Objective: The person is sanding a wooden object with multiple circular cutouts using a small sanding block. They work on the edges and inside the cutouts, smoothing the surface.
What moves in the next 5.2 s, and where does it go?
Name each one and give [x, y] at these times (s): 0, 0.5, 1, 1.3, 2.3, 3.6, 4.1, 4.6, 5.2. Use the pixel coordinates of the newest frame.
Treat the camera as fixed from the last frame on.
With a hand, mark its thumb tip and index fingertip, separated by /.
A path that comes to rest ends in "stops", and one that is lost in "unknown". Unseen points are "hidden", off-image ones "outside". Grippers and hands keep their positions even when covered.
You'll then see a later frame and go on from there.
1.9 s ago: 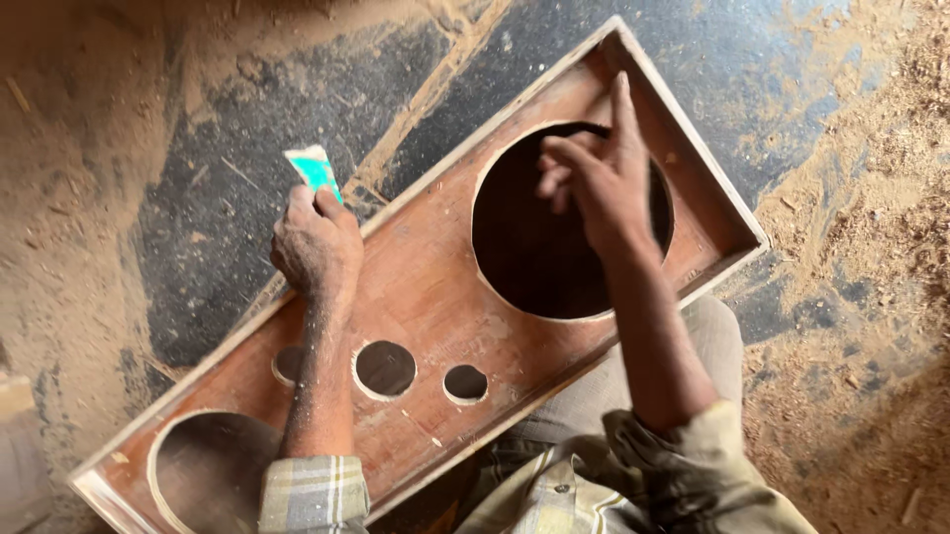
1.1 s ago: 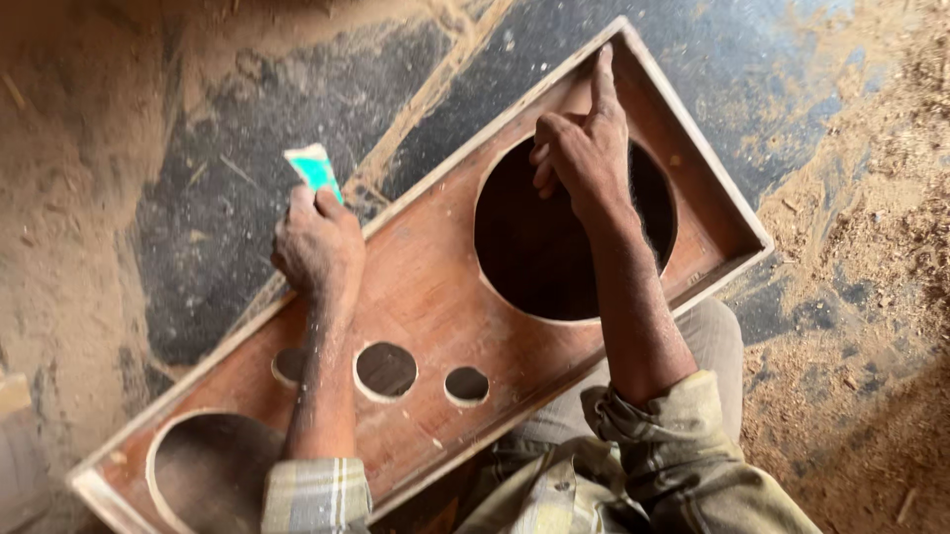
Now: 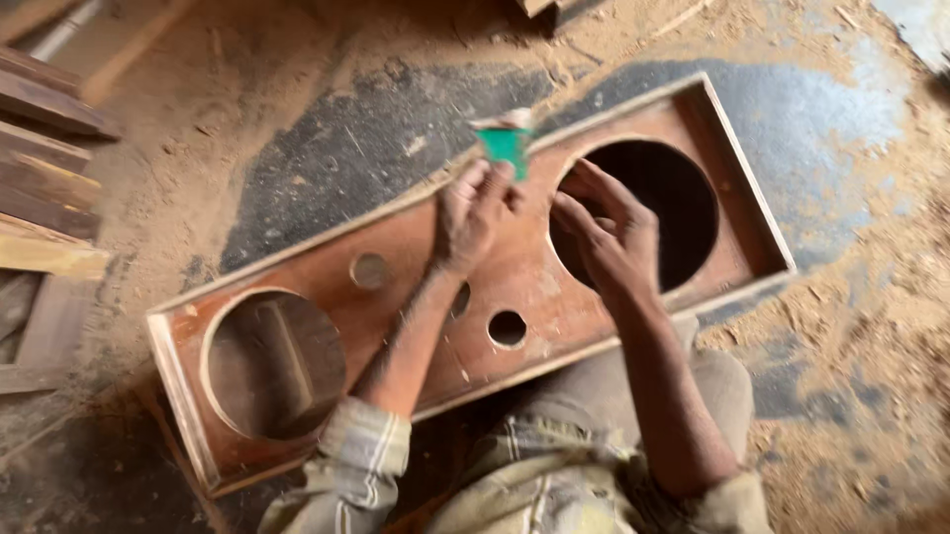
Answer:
green plastic scraper card: [503, 144] [632, 111] [619, 100] [620, 93] hidden [534, 188] [550, 209] [600, 171] [596, 185]
left hand: [499, 170]/[511, 186] [445, 158]/[406, 126] [449, 154]/[414, 124] [446, 153]/[415, 124] [441, 144]/[429, 119] [518, 225]/[519, 214] [541, 234]/[529, 249] [579, 191]/[578, 191] [579, 198]/[579, 208]
right hand: [558, 199]/[568, 165] [641, 129]/[638, 112] [639, 123]/[633, 125] [665, 85]/[667, 115] [646, 78]/[633, 90] [549, 200]/[549, 201] [649, 240]/[597, 188] [672, 146]/[661, 95] [671, 122]/[654, 74]

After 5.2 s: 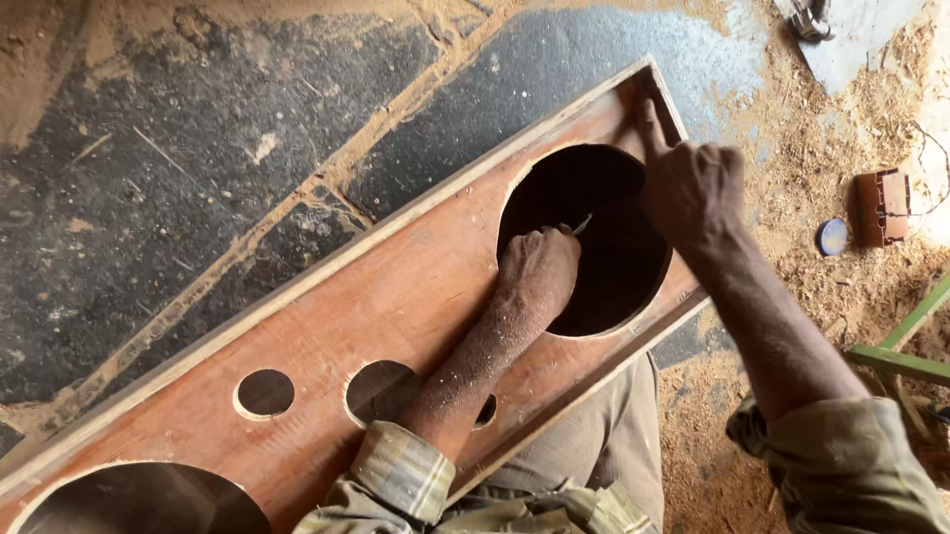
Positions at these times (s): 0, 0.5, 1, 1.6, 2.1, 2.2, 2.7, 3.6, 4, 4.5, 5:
green plastic scraper card: [580, 225] [625, 210] [632, 207] [594, 215] [589, 213] [592, 211] [589, 210] [633, 212] [607, 219] [600, 221] [595, 213]
left hand: [562, 241]/[559, 249] [605, 230]/[585, 242] [614, 225]/[597, 235] [570, 243]/[567, 229] [572, 244]/[566, 229] [571, 243]/[566, 228] [572, 239]/[565, 227] [615, 241]/[599, 245] [592, 236]/[575, 232] [581, 231]/[572, 231] [569, 227]/[565, 227]
right hand: [671, 163]/[654, 101] [696, 244]/[705, 211] [623, 248]/[676, 191] [719, 151]/[659, 79] [706, 129]/[658, 88] [681, 169]/[660, 109] [716, 210]/[679, 154] [605, 247]/[647, 196] [745, 250]/[730, 198] [724, 237]/[710, 217] [754, 274]/[721, 235]

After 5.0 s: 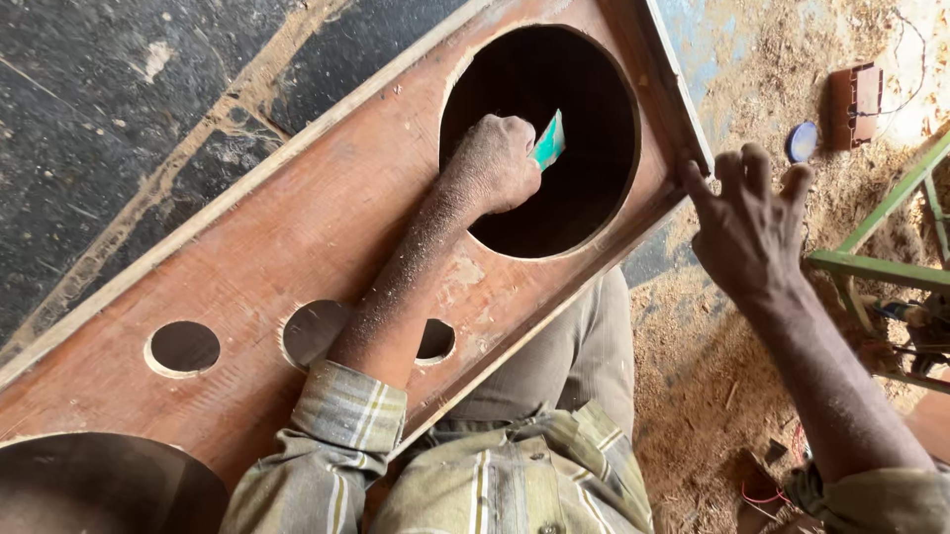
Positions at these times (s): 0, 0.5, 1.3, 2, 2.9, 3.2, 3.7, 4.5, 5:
green plastic scraper card: [549, 142] [550, 141] [594, 146] [591, 148] [579, 137] [594, 157] [714, 232] [655, 248] [656, 52]
left hand: [522, 160]/[519, 160] [522, 159]/[519, 153] [573, 168]/[557, 180] [573, 167]/[556, 179] [560, 161]/[542, 173] [574, 178]/[566, 193] [592, 157]/[584, 166] [560, 166]/[534, 162] [526, 204]/[525, 194]
right hand: [720, 199]/[685, 158] [749, 112]/[680, 118] [690, 198]/[683, 137] [680, 228]/[670, 154] [719, 220]/[697, 212] [699, 244]/[714, 212] [714, 246]/[721, 233] [667, 253]/[666, 247] [660, 54]/[651, 65]

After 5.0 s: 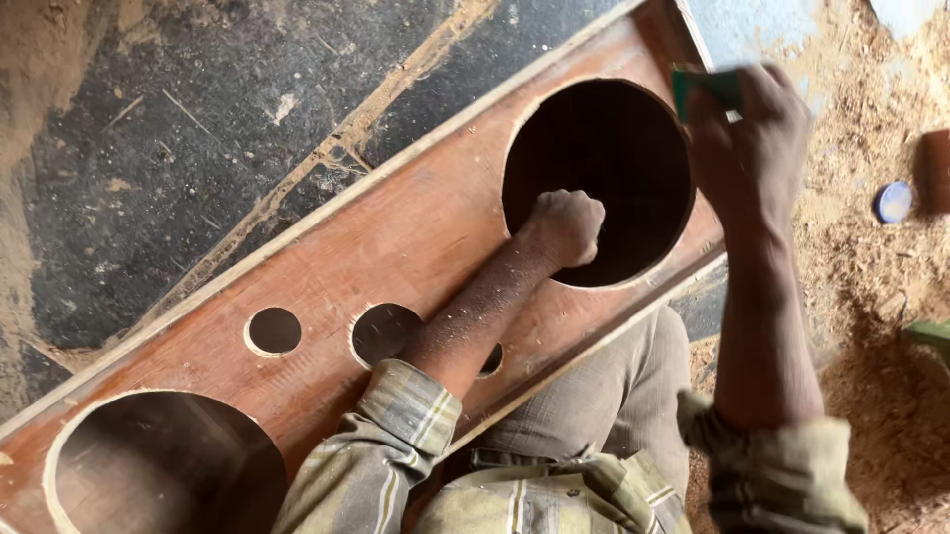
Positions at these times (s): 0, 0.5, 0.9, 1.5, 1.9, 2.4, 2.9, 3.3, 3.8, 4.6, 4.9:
green plastic scraper card: [704, 93] [571, 89] [609, 55] [664, 7] [658, 22] [651, 40] [615, 20] [651, 4] [480, 131] [536, 109] [716, 77]
right hand: [708, 95]/[699, 105] [591, 76]/[575, 64] [620, 32]/[603, 53] [663, 18]/[637, 26] [473, 160]/[457, 133] [651, 59]/[658, 48] [619, 31]/[603, 24] [644, 24]/[640, 9] [498, 151]/[499, 132] [543, 125]/[541, 102] [701, 81]/[716, 56]

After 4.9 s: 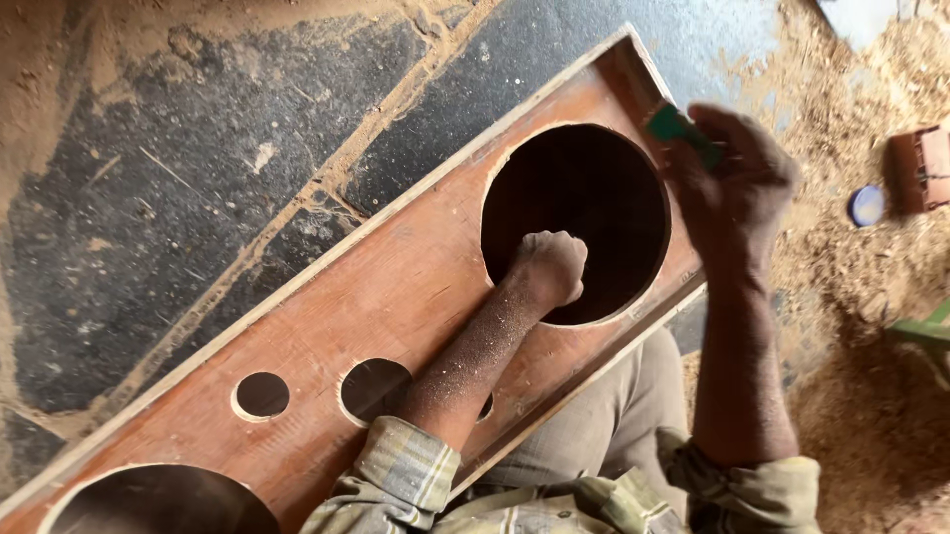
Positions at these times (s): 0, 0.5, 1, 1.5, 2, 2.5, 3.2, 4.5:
green plastic scraper card: [683, 133] [717, 122] [601, 91] [673, 226] hidden hidden hidden hidden
left hand: [567, 273]/[565, 269] [577, 277]/[576, 273] [576, 277]/[582, 275] [579, 272]/[580, 268] [584, 262]/[584, 268] [581, 264]/[582, 268] [586, 261]/[581, 269] [586, 264]/[586, 263]
right hand: [670, 137]/[682, 115] [731, 107]/[711, 80] [613, 82]/[610, 88] [698, 217]/[687, 217] [665, 156]/[614, 86] [641, 127]/[623, 55] [683, 164]/[650, 105] [763, 169]/[727, 167]

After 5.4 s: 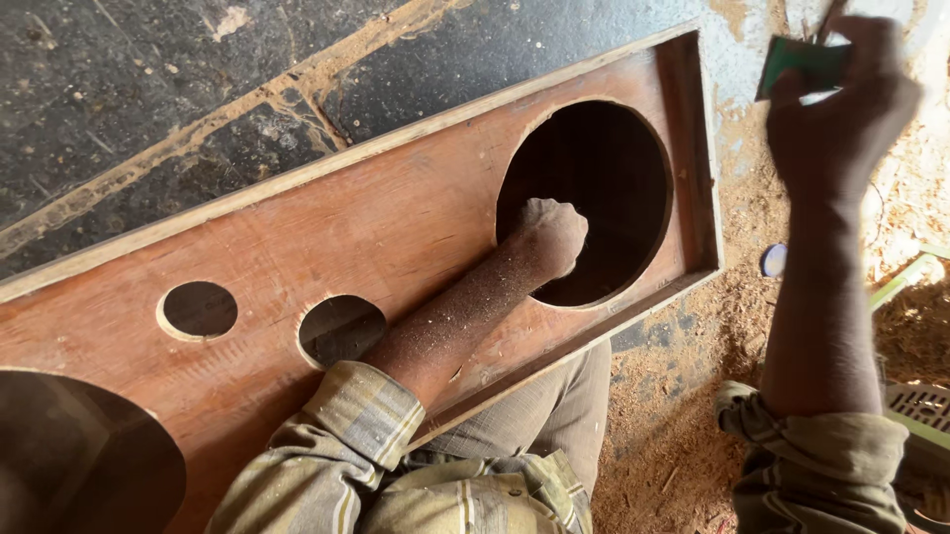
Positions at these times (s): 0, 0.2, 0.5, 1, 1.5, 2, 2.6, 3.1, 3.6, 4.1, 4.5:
green plastic scraper card: [799, 68] [751, 47] [753, 39] [759, 22] [690, 108] [617, 129] [566, 139] [604, 135] [593, 134] [643, 65] [604, 103]
left hand: [555, 252]/[555, 246] [555, 254]/[553, 247] [555, 245]/[557, 242] [552, 245]/[554, 243] [555, 254]/[542, 245] [548, 253]/[531, 247] [552, 260]/[531, 250] [554, 255]/[540, 247] [554, 254]/[543, 246] [546, 258]/[532, 250] [539, 256]/[529, 250]
right hand: [803, 71]/[816, 17] [773, 63]/[768, 58] [753, 3]/[744, 12] [751, 34]/[752, 26] [683, 121]/[694, 118] [655, 111]/[696, 72] [596, 109]/[661, 39] [634, 118]/[680, 54] [624, 108]/[677, 52] [699, 73]/[726, 22] [631, 100]/[690, 43]

